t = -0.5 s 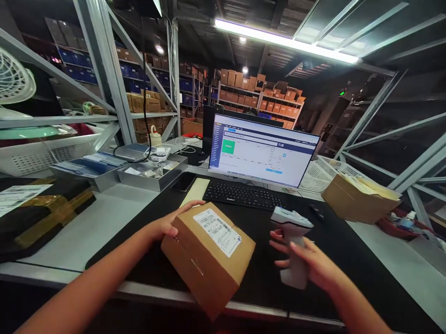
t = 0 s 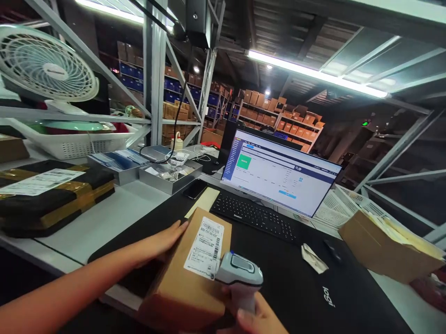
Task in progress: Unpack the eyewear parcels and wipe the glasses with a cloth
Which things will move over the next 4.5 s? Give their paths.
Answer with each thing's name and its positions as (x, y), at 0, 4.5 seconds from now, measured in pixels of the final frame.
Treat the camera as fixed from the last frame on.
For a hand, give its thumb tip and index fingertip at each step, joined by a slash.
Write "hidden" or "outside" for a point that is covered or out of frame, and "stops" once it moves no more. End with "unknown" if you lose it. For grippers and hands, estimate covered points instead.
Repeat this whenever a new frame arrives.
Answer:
gray handheld barcode scanner: (240, 278) (400, 315)

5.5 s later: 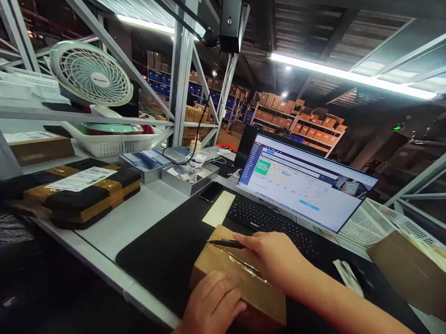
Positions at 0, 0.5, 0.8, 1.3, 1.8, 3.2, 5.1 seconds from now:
brown cardboard shipping box: (238, 278) (243, 271) (248, 269) (247, 276) (235, 281) (234, 267) (221, 238)
slim black utility knife: (229, 244) (270, 267) (270, 256) (269, 242) (273, 238) (321, 261) hidden
frosted plastic bag with label: hidden hidden hidden hidden (238, 273) (240, 256) (228, 223)
left hand: (239, 298)/(241, 293) (247, 290)/(240, 276) (247, 281)/(242, 259) (253, 315)/(238, 270) unknown
right hand: (246, 249)/(233, 237) (308, 281)/(276, 260) unknown

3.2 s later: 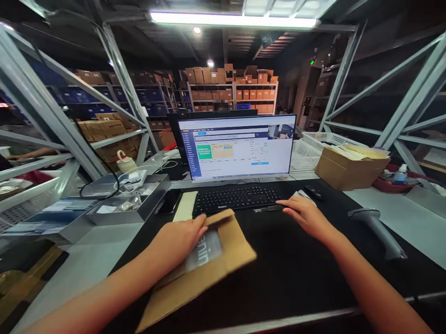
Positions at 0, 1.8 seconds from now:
brown cardboard shipping box: (199, 264) (184, 244)
frosted plastic bag with label: (202, 250) (186, 227)
left hand: (200, 226)/(202, 218) (152, 229)/(156, 212)
right hand: (284, 208)/(277, 203) (290, 198)/(289, 206)

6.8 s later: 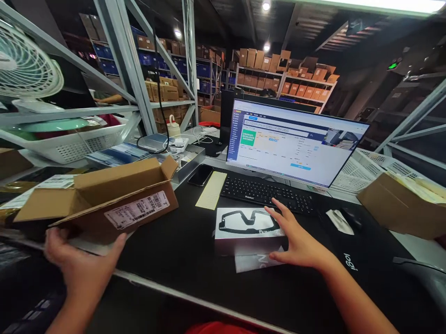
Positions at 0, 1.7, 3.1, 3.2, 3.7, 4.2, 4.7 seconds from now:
brown cardboard shipping box: (111, 204) (126, 198) stops
eyewear box with goggles graphic: (247, 230) (373, 254) stops
frosted plastic bag with label: (256, 260) (252, 231) (288, 231) (283, 232) (260, 228) (259, 233) (247, 215)
black cleaning cloth: hidden hidden (248, 246) (244, 242) (239, 231) (245, 238) (227, 231)
left hand: (124, 237)/(52, 230) (242, 216)/(243, 217) (242, 238)/(242, 231) (240, 235)/(240, 229) (243, 216)/(243, 201) (264, 202)/(269, 204) (246, 175)/(247, 181)
right hand: (272, 255)/(266, 209) (265, 236)/(259, 212) (321, 186)/(321, 189) (312, 188)/(309, 188) (282, 207)/(279, 205) (272, 210)/(270, 200) (296, 199)/(293, 201)

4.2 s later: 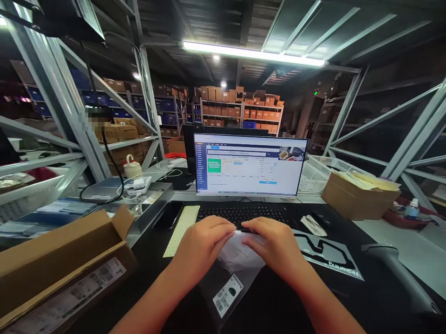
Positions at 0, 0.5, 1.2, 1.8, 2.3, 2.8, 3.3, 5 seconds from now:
frosted plastic bag with label: (232, 274) (217, 257) (228, 264) (220, 275) (212, 258) (260, 235) (258, 281) (246, 296)
black cleaning cloth: (217, 286) (195, 284) (216, 272) (209, 281) (194, 280) (214, 258) (228, 243) (224, 267)
left hand: (232, 235)/(239, 234) (209, 210)/(212, 216) (227, 232)/(225, 237) (226, 224)/(226, 230) (208, 206)/(214, 205) (222, 227)/(224, 225) (215, 253)/(214, 249) (215, 261)/(220, 262)
right hand: (243, 240)/(239, 229) (264, 221)/(262, 223) (248, 230)/(242, 225) (231, 250)/(227, 251) (218, 233)/(223, 242) (296, 213)/(282, 214) (313, 297)/(290, 278) unknown

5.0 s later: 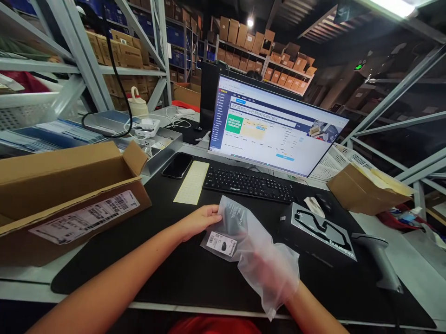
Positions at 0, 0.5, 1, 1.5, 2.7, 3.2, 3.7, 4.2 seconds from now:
frosted plastic bag with label: (251, 249) (251, 247) (242, 233) (216, 231) (215, 242) stops
black cleaning cloth: (235, 223) (243, 229) (251, 235) (300, 224) (224, 222) (235, 223) (251, 218) (244, 209)
left hand: (229, 216)/(229, 217) (233, 228)/(230, 233) (214, 196)/(216, 211) (192, 209)/(190, 210) (221, 209)/(226, 204) (235, 201)/(230, 194) (247, 214)/(234, 220) (248, 202)/(246, 186)

